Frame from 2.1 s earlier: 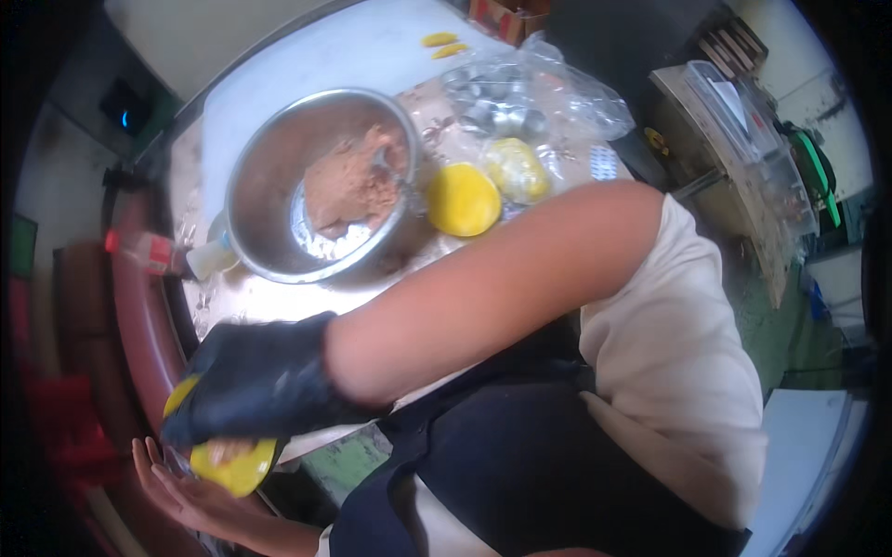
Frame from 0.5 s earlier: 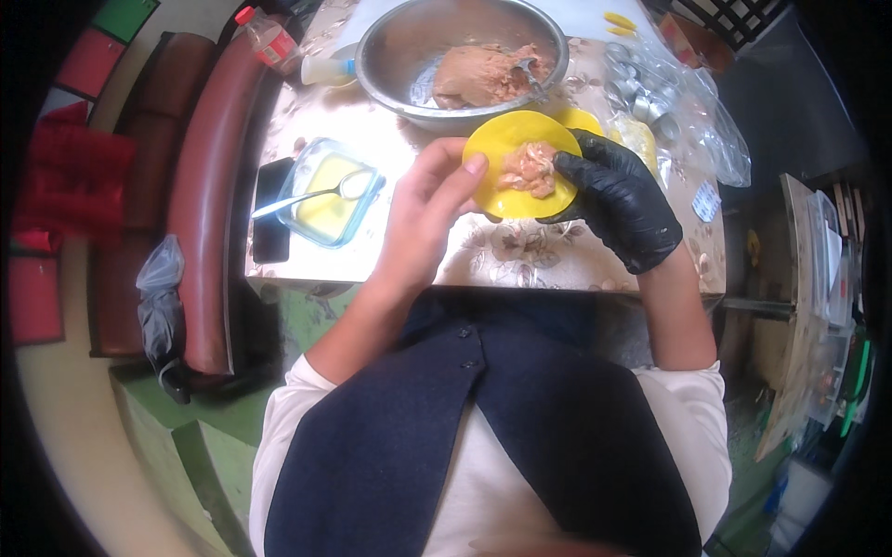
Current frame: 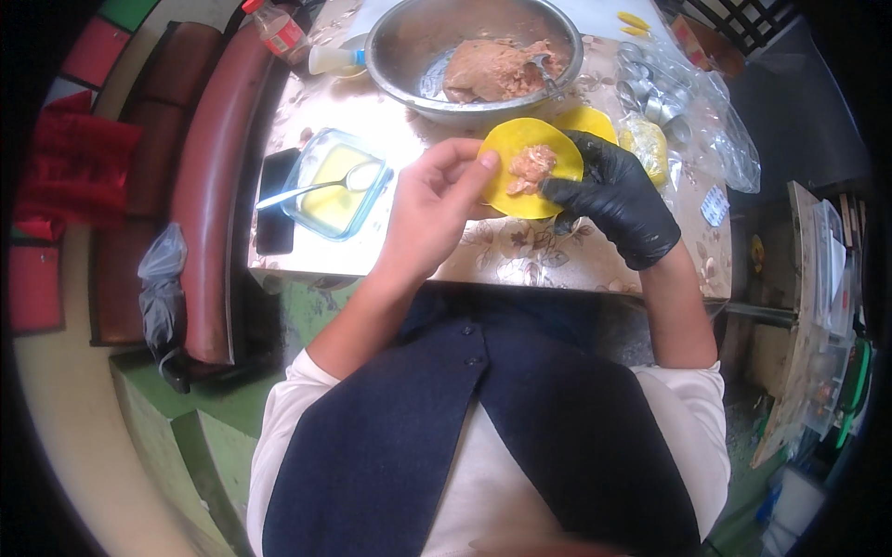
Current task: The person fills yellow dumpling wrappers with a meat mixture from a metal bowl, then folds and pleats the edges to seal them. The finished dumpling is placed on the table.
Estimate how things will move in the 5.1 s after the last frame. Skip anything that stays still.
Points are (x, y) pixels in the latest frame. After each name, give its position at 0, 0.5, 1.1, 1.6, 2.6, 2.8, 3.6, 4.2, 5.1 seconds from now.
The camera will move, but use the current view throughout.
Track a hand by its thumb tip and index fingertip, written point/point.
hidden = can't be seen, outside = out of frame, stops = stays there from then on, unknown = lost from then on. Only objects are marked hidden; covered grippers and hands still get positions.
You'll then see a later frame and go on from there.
yellow dumpling wrapper with meat filling: (530, 167) (534, 172) (536, 169) (529, 184) (535, 191) (535, 190) outside outside outside
left hand: (494, 155)/(501, 154) (499, 173)/(502, 153) (481, 208)/(496, 162) (505, 220)/(519, 206) (513, 192)/(511, 177) (510, 182)/(506, 167) outside outside outside
right hand: (543, 185)/(545, 148) (534, 174)/(540, 147) (563, 143)/(544, 139) (546, 175)/(532, 160) (552, 185)/(536, 173) (562, 170)/(527, 166) outside outside outside

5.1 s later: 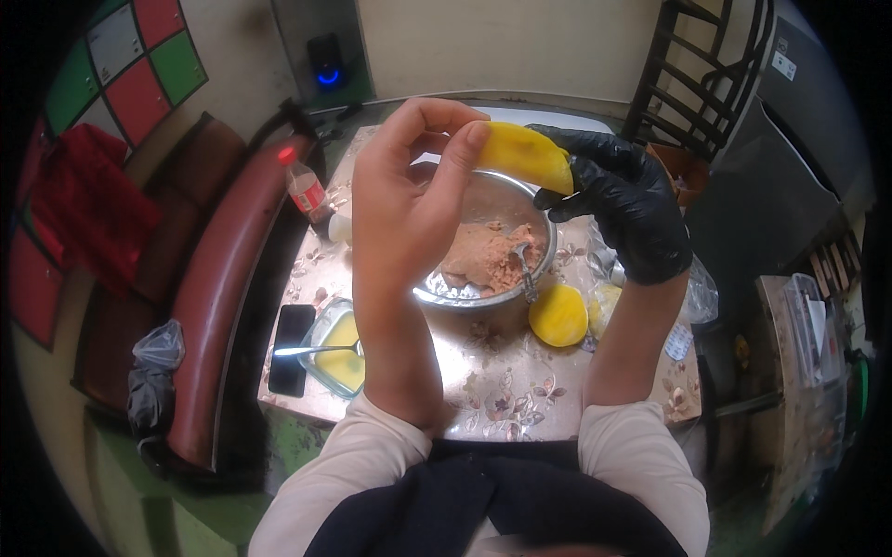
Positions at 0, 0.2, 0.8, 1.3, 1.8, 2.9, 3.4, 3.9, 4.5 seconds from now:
yellow dumpling wrapper with meat filling: (524, 155) (535, 165) (547, 165) (533, 116) (504, 144) (544, 167) (549, 168) (546, 181) (554, 177)
left hand: (484, 131)/(479, 124) (498, 135)/(495, 124) (512, 162)/(531, 151) (483, 133)/(487, 110) (462, 122)/(467, 116) (520, 214)/(531, 188) (522, 209)/(528, 189) (527, 211)/(535, 196) (533, 207)/(544, 192)
right hand: (567, 164)/(548, 142) (569, 156)/(553, 142) (570, 141)/(557, 138) (598, 124)/(564, 115) (566, 132)/(532, 124) (571, 149)/(547, 138) (545, 182)/(544, 147) (566, 154)/(546, 146) (564, 158)/(546, 148)

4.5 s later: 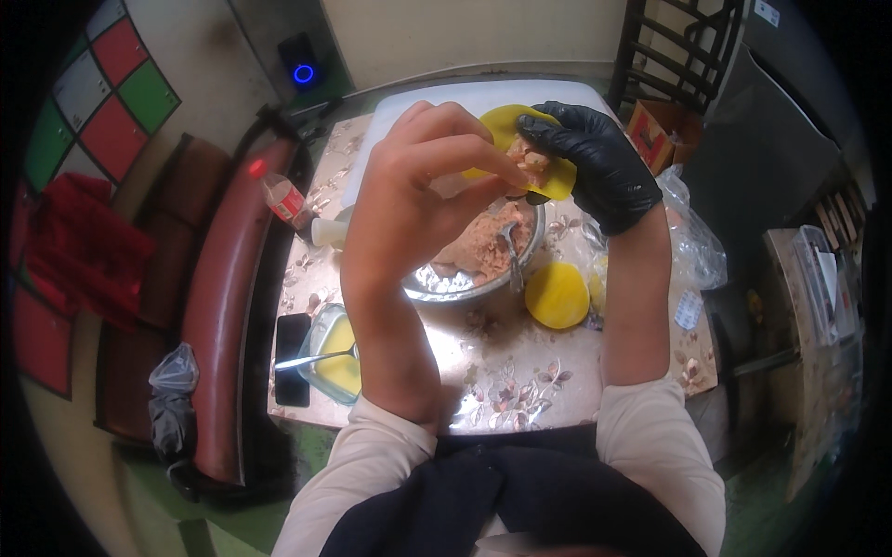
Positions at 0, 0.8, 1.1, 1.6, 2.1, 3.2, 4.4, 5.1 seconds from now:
yellow dumpling wrapper with meat filling: (527, 152) (521, 161) (516, 156) (518, 140) (520, 134) (517, 146) (504, 145) (506, 121)
left hand: (506, 189)/(514, 171) (499, 153)/(495, 139) (499, 144)/(483, 119) (495, 156)/(482, 123) (490, 145)/(479, 144) (489, 136)/(489, 132) (493, 130)/(491, 121) (478, 117)/(474, 107)
right hand: (535, 129)/(516, 120) (529, 133)/(500, 137) (516, 157)/(499, 146) (540, 132)/(522, 125) (544, 116)/(533, 106) (539, 113)/(524, 105) (526, 127)/(524, 112) (544, 107)/(535, 98)

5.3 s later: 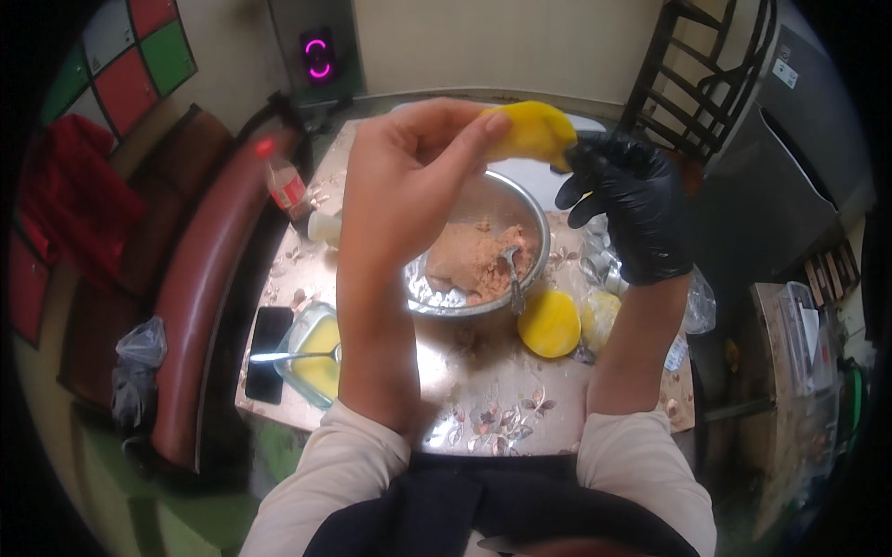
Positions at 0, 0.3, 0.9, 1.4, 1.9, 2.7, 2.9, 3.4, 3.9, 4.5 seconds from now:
yellow dumpling wrapper with meat filling: (531, 132) (534, 142) (565, 177) (580, 168) (585, 155) (570, 173) (559, 157) (562, 167) (555, 155) (537, 136)
left hand: (503, 125)/(496, 120) (504, 127)/(501, 129) (537, 157)/(533, 153) (554, 148)/(547, 147) (544, 139)/(538, 135) (544, 145)/(543, 139) (523, 113)/(528, 116) (544, 134)/(542, 136) (543, 137)/(540, 125) (517, 120)/(512, 109)
right hand: (574, 147)/(564, 142) (579, 152)/(572, 135) (580, 161)/(573, 149) (601, 158)/(599, 143) (619, 148)/(612, 133) (589, 158)/(589, 141) (591, 148)/(589, 135) (588, 156)/(580, 140) (577, 157)/(570, 136) (571, 157)/(565, 139)

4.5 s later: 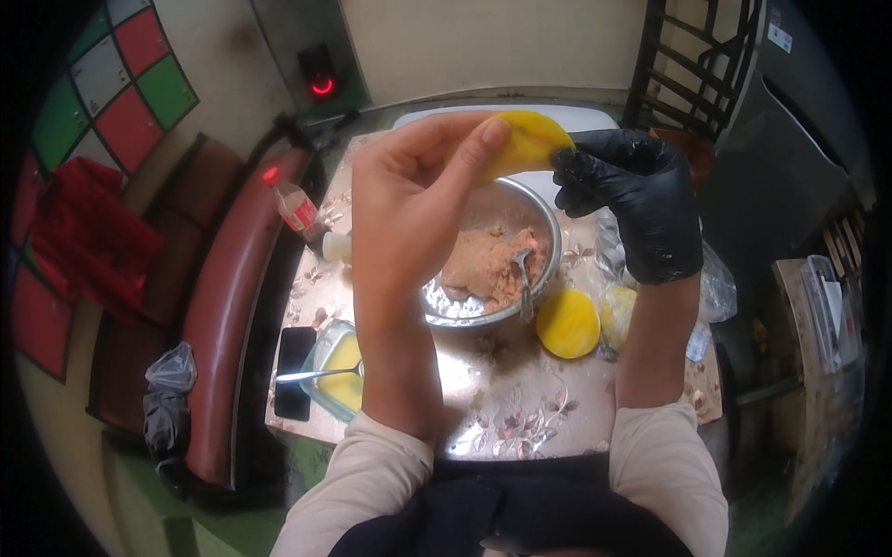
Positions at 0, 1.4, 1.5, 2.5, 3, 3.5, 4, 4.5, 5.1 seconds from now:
yellow dumpling wrapper with meat filling: (527, 142) (534, 149) (536, 148) (536, 140) (512, 119) (524, 135) (534, 143) (537, 141) (550, 154)
left hand: (502, 130)/(498, 117) (497, 126)/(498, 134) (498, 125)/(498, 135) (498, 111)/(503, 121) (461, 97)/(460, 97) (482, 102)/(481, 105) (506, 117)/(503, 117) (526, 122)/(513, 114) (550, 155)/(534, 130)
right hand: (565, 159)/(558, 140) (573, 146)/(555, 134) (570, 144)/(554, 133) (572, 128)/(557, 124) (549, 149)/(544, 141) (560, 133)/(551, 131) (565, 134)/(559, 128) (558, 142)/(551, 128) (569, 131)/(562, 117)

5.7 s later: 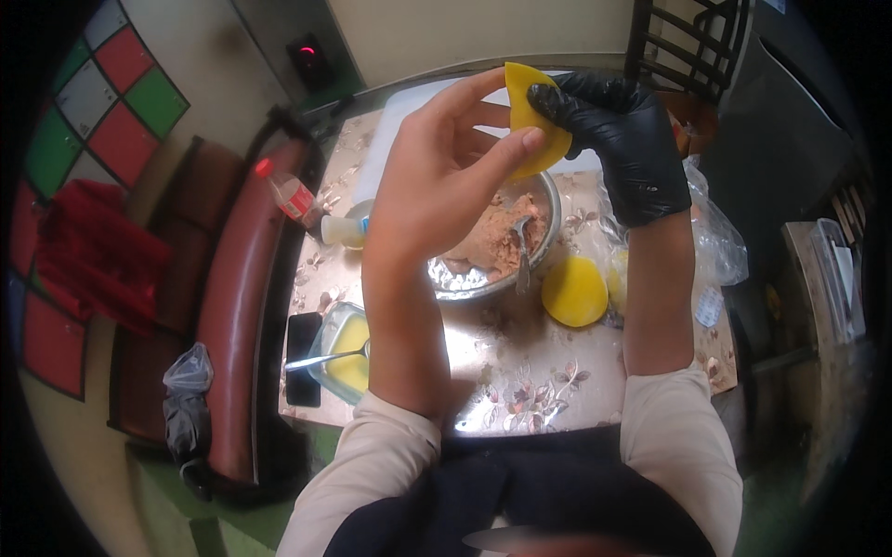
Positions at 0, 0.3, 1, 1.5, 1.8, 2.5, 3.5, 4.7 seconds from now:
yellow dumpling wrapper with meat filling: (538, 121) (537, 123) (481, 122) (243, 324) (306, 337) (456, 202) (426, 97) (430, 73)
left hand: (543, 140)/(512, 81) (541, 139)/(510, 79) (445, 129)/(418, 78) (239, 343)/(220, 309) (306, 355)/(293, 316) (451, 241)/(394, 108) (426, 107)/(400, 75) (439, 83)/(401, 55)
right hand: (545, 99)/(539, 86) (550, 92)/(541, 82) (553, 82)/(534, 71) (344, 372)/(341, 327) (342, 351)/(339, 307) (456, 149)/(434, 118) (470, 97)/(472, 90) (512, 80)/(503, 68)

